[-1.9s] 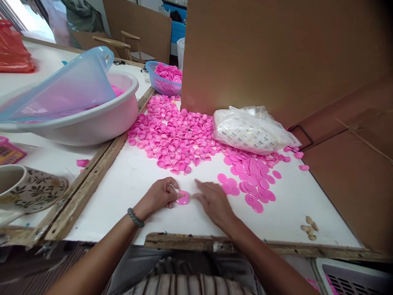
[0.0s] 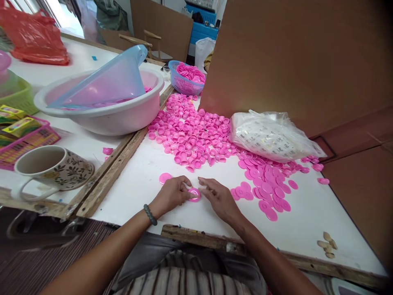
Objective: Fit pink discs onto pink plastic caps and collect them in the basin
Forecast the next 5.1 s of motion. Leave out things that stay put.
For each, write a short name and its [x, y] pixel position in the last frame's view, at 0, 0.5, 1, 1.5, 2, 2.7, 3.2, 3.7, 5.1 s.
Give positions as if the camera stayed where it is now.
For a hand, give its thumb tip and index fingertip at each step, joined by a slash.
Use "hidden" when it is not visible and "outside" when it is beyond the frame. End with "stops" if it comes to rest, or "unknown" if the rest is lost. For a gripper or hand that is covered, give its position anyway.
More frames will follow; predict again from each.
pink disc with cap: [194, 194] [196, 193] [197, 199] [195, 193] [174, 187] [159, 184] [149, 182] stops
pink disc with cap: hidden hidden hidden hidden hidden hidden [244, 191] [244, 191] [216, 188]
left hand: [198, 194]/[193, 188] [202, 192]/[191, 184] [197, 194]/[192, 184] [198, 189]/[191, 187] [188, 187]/[183, 171] [172, 179]/[167, 171] [226, 197]/[225, 191] [216, 197]/[218, 182] [217, 194]/[215, 184]
right hand: [201, 190]/[197, 181] [199, 193]/[193, 191] [194, 203]/[196, 199] [200, 194]/[199, 195] [198, 193]/[195, 186] [207, 173]/[196, 169] [247, 179]/[243, 181] [235, 185]/[229, 187] [219, 187]/[215, 189]

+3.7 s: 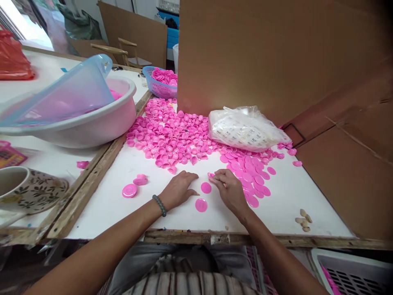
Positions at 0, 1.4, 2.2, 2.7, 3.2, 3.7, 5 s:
pink disc with cap: [206, 188] [189, 184] [178, 189] [178, 187] [158, 187] [145, 178] [145, 178]
pink disc with cap: [201, 205] [201, 205] [201, 205] [201, 205] [201, 205] [202, 205] [181, 184]
left hand: [199, 193]/[199, 179] [198, 191]/[196, 182] [185, 186]/[177, 184] [184, 192]/[176, 185] [164, 188]/[158, 185] [205, 210]/[206, 200] [178, 188]/[179, 175]
right hand: [213, 179]/[209, 182] [199, 184]/[196, 187] [183, 192]/[181, 186] [182, 196]/[182, 194] [178, 179]/[170, 175] [194, 175]/[196, 182] [186, 188]/[180, 188]

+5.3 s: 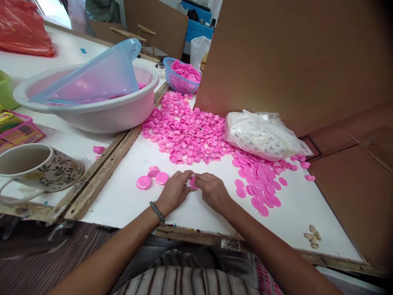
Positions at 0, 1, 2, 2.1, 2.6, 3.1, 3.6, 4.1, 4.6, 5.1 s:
pink disc with cap: [193, 183] [195, 185] [196, 187] [197, 188] [196, 192] [177, 189] [171, 183] [165, 177] stops
left hand: [193, 187]/[194, 175] [198, 184]/[189, 179] [201, 191]/[191, 184] [201, 192]/[191, 185] [199, 192]/[192, 186] [183, 192]/[181, 183] [182, 184]/[183, 176] [207, 184]/[207, 177] [202, 184]/[203, 170] [200, 184]/[203, 170]
right hand: [199, 184]/[193, 186] [197, 187]/[197, 187] [193, 193]/[198, 194] [192, 195]/[198, 195] [210, 193]/[210, 184] [204, 181]/[200, 180] [193, 164]/[192, 169] [222, 177]/[223, 178] [211, 183]/[204, 186] [209, 185]/[200, 180]

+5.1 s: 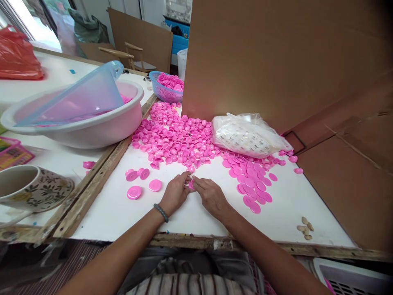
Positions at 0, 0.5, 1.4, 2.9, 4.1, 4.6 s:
pink disc with cap: [190, 184] [195, 192] [194, 193] [192, 192] [158, 187] [158, 187]
pink disc with cap: hidden hidden hidden [210, 193] [203, 191] [201, 191]
left hand: [191, 188]/[193, 174] [195, 186]/[194, 182] [198, 187]/[189, 185] [199, 192]/[194, 189] [198, 177]/[189, 179] [208, 185]/[202, 182]
right hand: [199, 188]/[191, 184] [201, 182]/[195, 179] [194, 196]/[193, 186] [210, 188]/[212, 186] [206, 185]/[202, 175] [209, 184]/[202, 179]

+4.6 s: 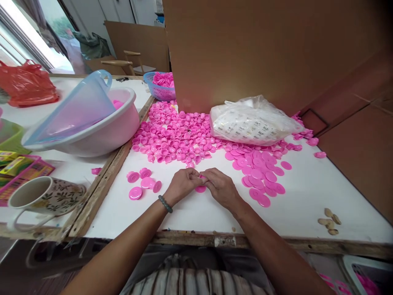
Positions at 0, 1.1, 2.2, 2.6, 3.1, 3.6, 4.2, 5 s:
pink disc with cap: [200, 188] [186, 183] [192, 186] [193, 187] [193, 188] [195, 194] [194, 189] [193, 189]
left hand: [205, 181]/[200, 178] [199, 188]/[197, 174] [197, 184]/[188, 182] [198, 185]/[190, 186] [198, 184]/[190, 183] [195, 189]/[190, 184] [196, 194]/[191, 189] [199, 191]/[190, 189]
right hand: [207, 180]/[199, 175] [203, 187]/[195, 190] [194, 191]/[191, 183] [195, 190]/[193, 183] [194, 191]/[192, 184] [195, 197]/[192, 186] [191, 201]/[194, 196] [196, 195]/[193, 190]

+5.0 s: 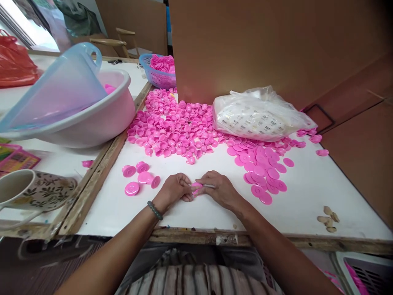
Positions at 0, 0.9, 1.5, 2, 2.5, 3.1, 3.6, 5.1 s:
pink disc with cap: [196, 187] [182, 193] [146, 189] stops
pink disc with cap: hidden hidden [210, 168] [186, 181] [184, 179] [189, 180] [189, 181] [178, 180]
left hand: [201, 187]/[191, 185] [183, 193]/[183, 183] [188, 181]/[185, 174] [191, 187]/[187, 173] [185, 184]/[184, 169] [188, 177]/[185, 174] [191, 177]/[182, 174] [189, 180]/[182, 177]
right hand: [197, 191]/[193, 186] [223, 162]/[224, 155] [212, 164]/[208, 166] [191, 162]/[193, 166] [192, 181]/[190, 187] [192, 173]/[188, 167] [190, 181]/[191, 181] [197, 154]/[200, 156]

